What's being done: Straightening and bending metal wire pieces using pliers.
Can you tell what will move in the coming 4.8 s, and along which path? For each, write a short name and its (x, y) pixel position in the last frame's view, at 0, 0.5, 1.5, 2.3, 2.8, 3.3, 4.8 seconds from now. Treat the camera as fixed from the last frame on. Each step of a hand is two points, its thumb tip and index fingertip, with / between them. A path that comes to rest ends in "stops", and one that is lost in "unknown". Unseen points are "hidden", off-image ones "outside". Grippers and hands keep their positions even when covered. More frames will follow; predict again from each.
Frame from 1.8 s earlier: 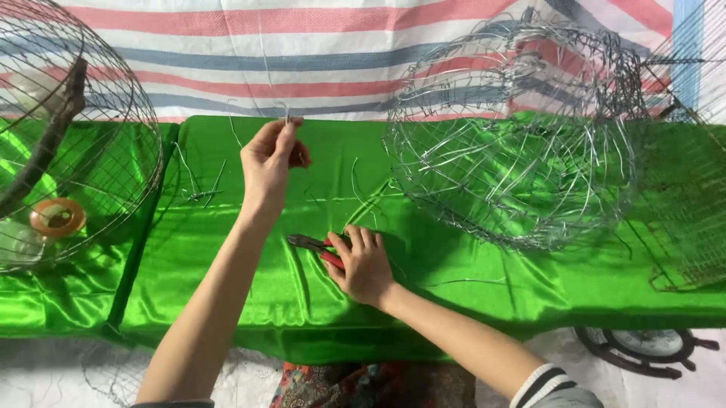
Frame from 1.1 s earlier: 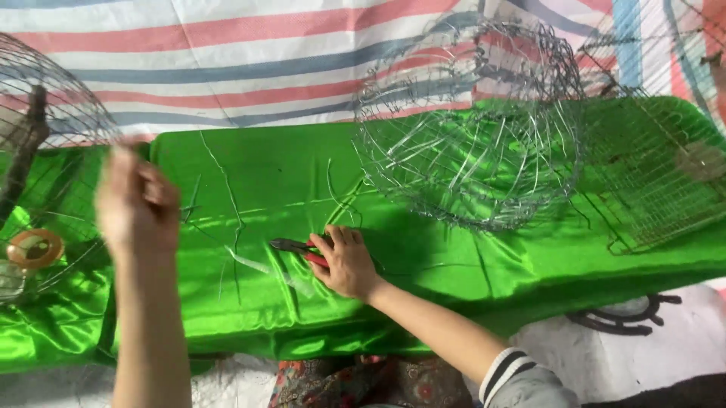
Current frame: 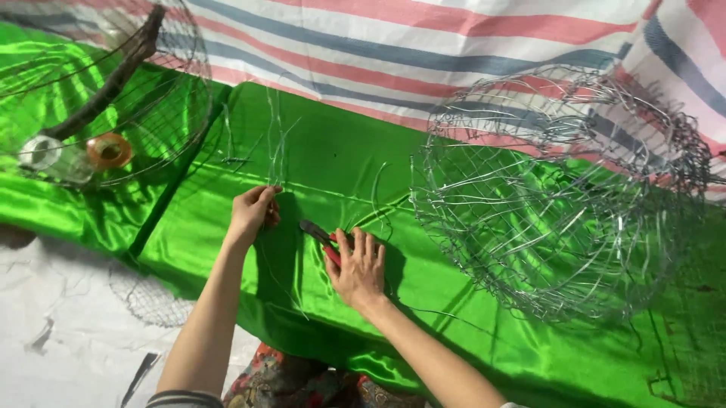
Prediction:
red-handled pliers: (326, 243) (324, 243) (327, 237) (395, 234) (407, 253) stops
long wire piece with a curved end: (270, 210) (268, 209) (271, 209) (265, 197) hidden hidden (341, 219)
left hand: (271, 189)/(278, 189) (271, 190)/(278, 189) (269, 190)/(279, 189) (265, 182)/(273, 181) (261, 168)/(271, 163) (252, 147)/(249, 174) (264, 199)/(274, 193)
right hand: (328, 259)/(339, 236) (328, 257)/(339, 235) (331, 253)/(343, 233) (386, 249)/(404, 234) (296, 250)/(296, 241) (299, 255)/(294, 250) (335, 243)/(334, 253)

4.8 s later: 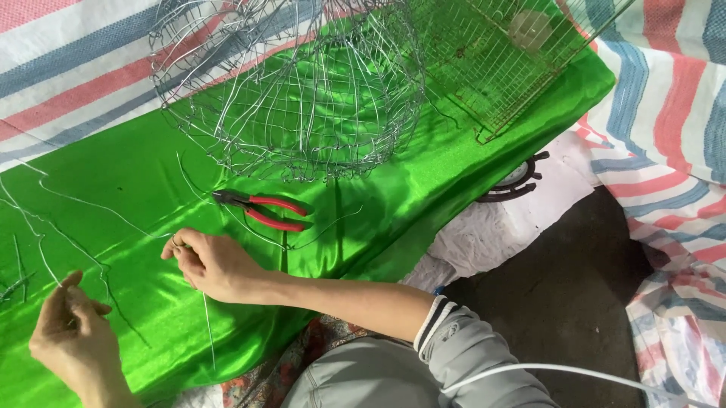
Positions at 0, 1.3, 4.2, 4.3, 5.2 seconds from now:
long wire piece with a curved end: (159, 236) (143, 215) (148, 201) stops
long kinked wire piece: (51, 272) outside (69, 286) (83, 286) (94, 278)
left hand: (72, 291)/(77, 276) outside/(42, 222) unknown
right hand: (179, 258)/(184, 267) (144, 259)/(140, 281) (121, 306)/(112, 320) (118, 303)/(103, 317) (125, 290)/(119, 317)

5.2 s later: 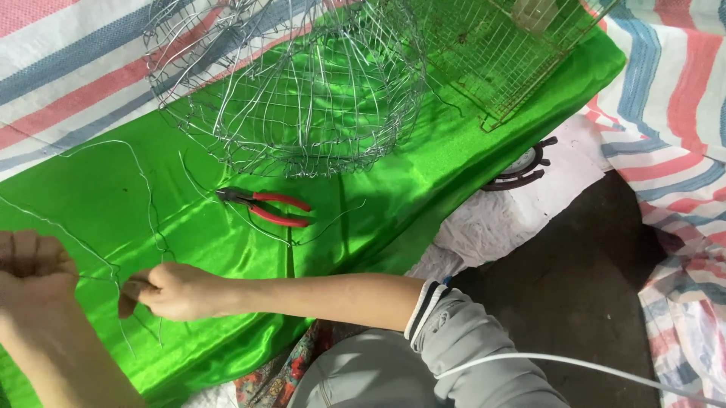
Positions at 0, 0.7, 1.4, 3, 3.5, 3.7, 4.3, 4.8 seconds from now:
long kinked wire piece: (96, 279) (72, 275) (67, 262) (89, 222) (110, 224) (110, 232) (104, 210) (95, 224)
right hand: (126, 290)/(122, 316) (123, 292)/(119, 305) (101, 279)/(120, 300) (201, 264)/(191, 277) (163, 259)/(162, 264) (163, 252)/(157, 272) (179, 237)/(178, 261) (152, 249)/(138, 266)

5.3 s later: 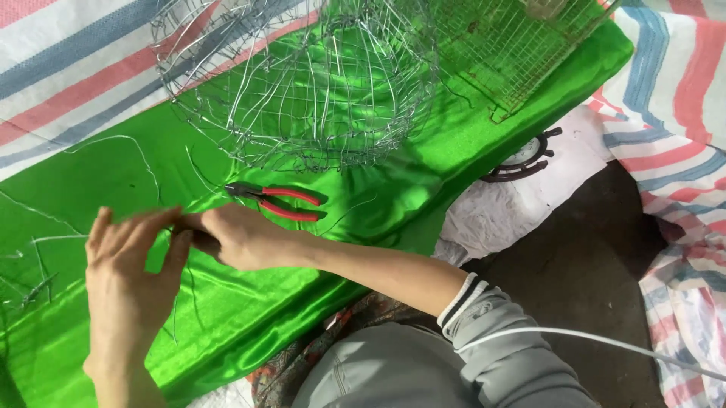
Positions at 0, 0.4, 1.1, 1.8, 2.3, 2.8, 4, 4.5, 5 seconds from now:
red-handled pliers: (272, 198) (272, 198) (272, 198) (263, 197) (258, 199) (216, 242) (176, 247) (155, 248) (140, 248)
long kinked wire piece: (142, 232) (180, 212) (134, 240) (120, 220) (139, 222) (153, 224) (123, 226) (100, 224) (78, 218)
left hand: (187, 237)/(181, 211) (171, 225)/(167, 215) (122, 258)/(119, 251) (117, 243)/(114, 233) (135, 240)/(137, 233) (147, 234)/(149, 226) (119, 230)/(120, 248) (99, 234)/(93, 230) (75, 235)/(89, 239)
right hand: (190, 241)/(179, 239) (196, 202)/(195, 186) (256, 232)/(237, 219) (299, 222)/(270, 190) (258, 197)/(268, 223) (240, 265)/(234, 256) (183, 275)/(205, 263) (163, 273)/(180, 268) (156, 278)/(150, 259)

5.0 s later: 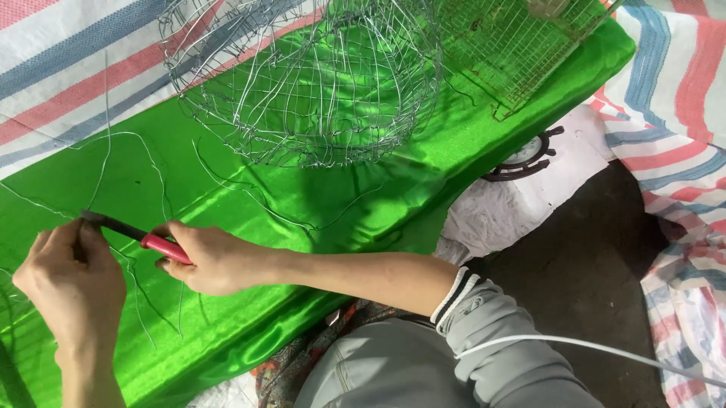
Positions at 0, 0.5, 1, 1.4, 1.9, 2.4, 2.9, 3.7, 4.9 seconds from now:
red-handled pliers: (150, 240) (164, 243) (143, 241) (164, 237) (182, 241) (189, 244) (180, 246) (172, 247) (165, 257)
long kinked wire piece: (87, 212) (121, 220) (85, 213) (98, 218) (119, 227) (114, 233) (100, 232) (105, 234) (104, 246)
left hand: (84, 229)/(97, 233) (109, 236)/(100, 242) (77, 230)/(91, 223) (95, 230)/(109, 234) (109, 241)/(125, 259) (104, 247)/(125, 257) (85, 249)/(120, 262) (103, 258)/(108, 255) (103, 268)/(122, 281)
right hand: (164, 271)/(159, 253) (164, 268)/(190, 263) (158, 269)/(145, 252) (176, 261)/(160, 239) (193, 264)/(168, 242) (201, 263)/(170, 239) (201, 271)/(159, 235) (194, 277)/(159, 236) (198, 274)/(178, 263)

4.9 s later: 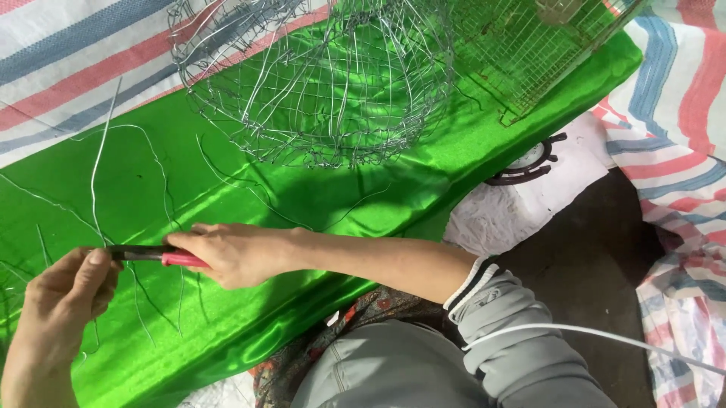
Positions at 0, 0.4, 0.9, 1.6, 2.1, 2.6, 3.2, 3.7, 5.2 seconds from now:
red-handled pliers: (168, 256) (171, 265) (173, 260) (211, 203) (223, 206) (250, 204) (255, 206) stops
long kinked wire piece: (104, 243) (105, 255) (112, 246) (82, 243) (109, 234) (111, 236) (93, 223) (91, 217) (119, 221)
left hand: (102, 264)/(121, 277) (110, 277)/(118, 280) (107, 261)/(130, 258) (96, 256)/(112, 237) (124, 246)/(140, 229) (130, 253)/(142, 236) (133, 258)/(131, 236) (121, 269)/(127, 241) (118, 274)/(116, 240)
right hand: (200, 273)/(179, 262) (217, 270)/(178, 259) (192, 287)/(186, 278) (217, 225)/(213, 207) (254, 220)/(223, 192) (256, 229)/(239, 198) (106, 242)/(85, 239) (82, 238)/(44, 237) (106, 248)/(95, 258)

